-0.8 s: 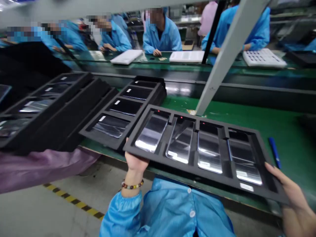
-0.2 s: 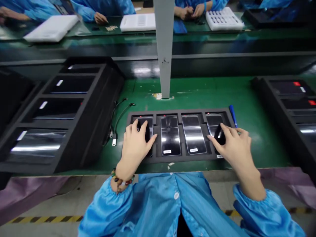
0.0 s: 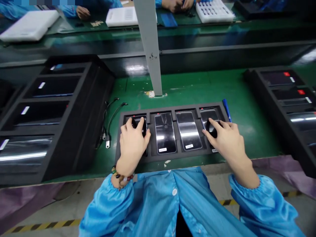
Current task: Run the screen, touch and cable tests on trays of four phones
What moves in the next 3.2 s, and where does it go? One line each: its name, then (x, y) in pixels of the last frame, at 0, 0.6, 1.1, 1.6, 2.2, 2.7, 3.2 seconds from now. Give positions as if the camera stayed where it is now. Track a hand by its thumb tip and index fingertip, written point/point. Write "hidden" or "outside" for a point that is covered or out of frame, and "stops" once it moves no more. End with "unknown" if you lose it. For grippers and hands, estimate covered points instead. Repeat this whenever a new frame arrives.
smartphone: (138, 135) (135, 144) (135, 144) (137, 143) (137, 142) (140, 140) (140, 140)
smartphone: (165, 133) (165, 133) (162, 140) (163, 142) (163, 142) (164, 141) (165, 138)
smartphone: (189, 130) (188, 130) (191, 132) (191, 135) (194, 136) stops
smartphone: (212, 126) (217, 132) (217, 132) (217, 132) (215, 131) (216, 134) (217, 133)
left hand: (148, 129)/(142, 118) (171, 135)/(167, 123) (172, 135)/(167, 130) (143, 136)/(137, 127) (144, 135)/(143, 126) (172, 135)/(167, 125) (163, 135)/(158, 125)
right hand: (206, 129)/(211, 118) (191, 133)/(193, 120) (185, 136)/(189, 127) (186, 139)/(187, 127) (209, 133)/(216, 124) (206, 138)/(214, 125) (228, 143)/(229, 130)

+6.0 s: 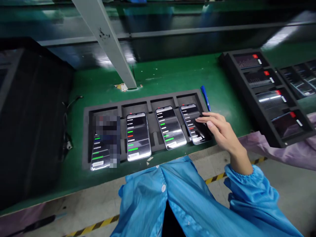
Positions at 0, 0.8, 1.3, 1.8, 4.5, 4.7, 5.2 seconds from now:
short black adapter cable: hidden hidden (209, 163) (206, 148) (208, 146) stops
short black adapter cable: hidden hidden hidden hidden hidden (163, 160) (184, 158)
right hand: (209, 124)/(199, 122) (186, 131)/(176, 125) (225, 159)/(213, 159) (207, 151)/(206, 155) outside/(130, 221) (169, 172)/(165, 172) (181, 160)/(178, 158)

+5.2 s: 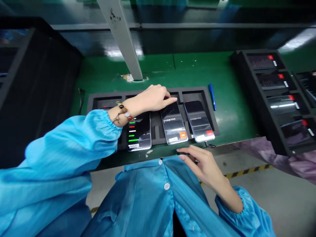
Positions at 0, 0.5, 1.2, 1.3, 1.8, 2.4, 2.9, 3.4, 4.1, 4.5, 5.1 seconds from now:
short black adapter cable: (183, 153) (184, 157) (180, 148) (180, 148) (181, 148) stops
short black adapter cable: (80, 100) (80, 100) (80, 100) (80, 100) (80, 100) (80, 100) (59, 98) (55, 212) (152, 153) (148, 157) (142, 155)
left hand: (177, 99)/(168, 104) (176, 99)/(162, 107) (178, 101)/(165, 107) (178, 101)/(165, 107) (177, 101)/(166, 107) (155, 87)/(151, 97) (81, 98)/(69, 105) (49, 198)/(50, 195) (121, 146)/(128, 138) (122, 132)/(134, 124) (136, 105)/(137, 111)
right hand: (181, 156)/(177, 153) (182, 158)/(179, 159) (182, 152)/(179, 152) (181, 152)/(178, 153) (182, 150)/(179, 152) (192, 151)/(192, 144) (152, 147)/(149, 140) (139, 142)/(137, 133) (152, 156)/(148, 157) (149, 163)/(148, 160) (143, 157)/(145, 158)

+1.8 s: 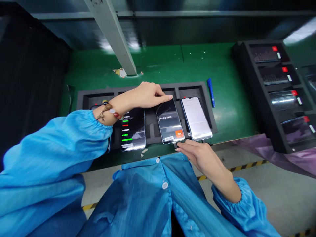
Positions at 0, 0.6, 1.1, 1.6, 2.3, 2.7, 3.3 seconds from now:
short black adapter cable: (70, 97) (70, 97) (43, 97) (36, 221) (143, 154) (141, 158) (136, 155)
left hand: (173, 98)/(162, 105) (148, 83)/(145, 94) (68, 96)/(58, 104) (32, 205)/(35, 201) (112, 147)/(119, 138) (114, 131)/(128, 123) (129, 103)/(132, 109)
right hand: (178, 149)/(175, 151) (188, 151)/(188, 143) (145, 148)/(142, 140) (132, 143)/(130, 132) (146, 157)/(141, 159) (143, 163)/(143, 161) (137, 158)/(141, 158)

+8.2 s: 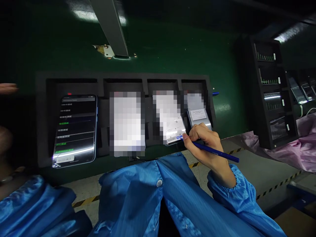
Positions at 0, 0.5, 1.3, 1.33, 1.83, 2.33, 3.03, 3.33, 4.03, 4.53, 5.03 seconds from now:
blue pen: (211, 151) (175, 162) (157, 166) (157, 166) (206, 144) (235, 109) (235, 109) (235, 109) (235, 109) (240, 110) (240, 102)
right hand: (184, 135)/(197, 145) (154, 146)/(165, 151) (142, 149)/(156, 158) (143, 149)/(156, 157) (181, 124)/(192, 129) (222, 119)/(213, 111) (203, 128)/(189, 117) (208, 133)/(196, 123) (209, 131)/(199, 122) (235, 113)/(240, 110) (240, 109)/(237, 105)

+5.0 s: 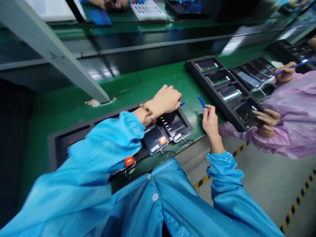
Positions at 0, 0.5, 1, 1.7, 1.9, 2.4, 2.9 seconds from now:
short black adapter cable: (188, 141) (188, 141) (188, 141) (190, 141) (189, 143) (193, 148) (98, 206)
blue pen: (203, 104) (203, 108) (197, 109) (150, 90) (145, 95) stops
blue pen cap: (182, 104) (188, 100) (190, 106) hidden hidden hidden hidden
left hand: (179, 103)/(176, 105) (190, 100)/(188, 99) (193, 106)/(191, 105) (147, 90)/(145, 90) (136, 95)/(131, 91) (38, 152)/(50, 144) (62, 146)/(79, 143)
right hand: (206, 109)/(205, 106) (203, 111)/(199, 107) (200, 113)/(195, 110) (188, 144)/(190, 140) (184, 144)/(184, 141) (186, 148)/(189, 149) (87, 219)/(101, 210)

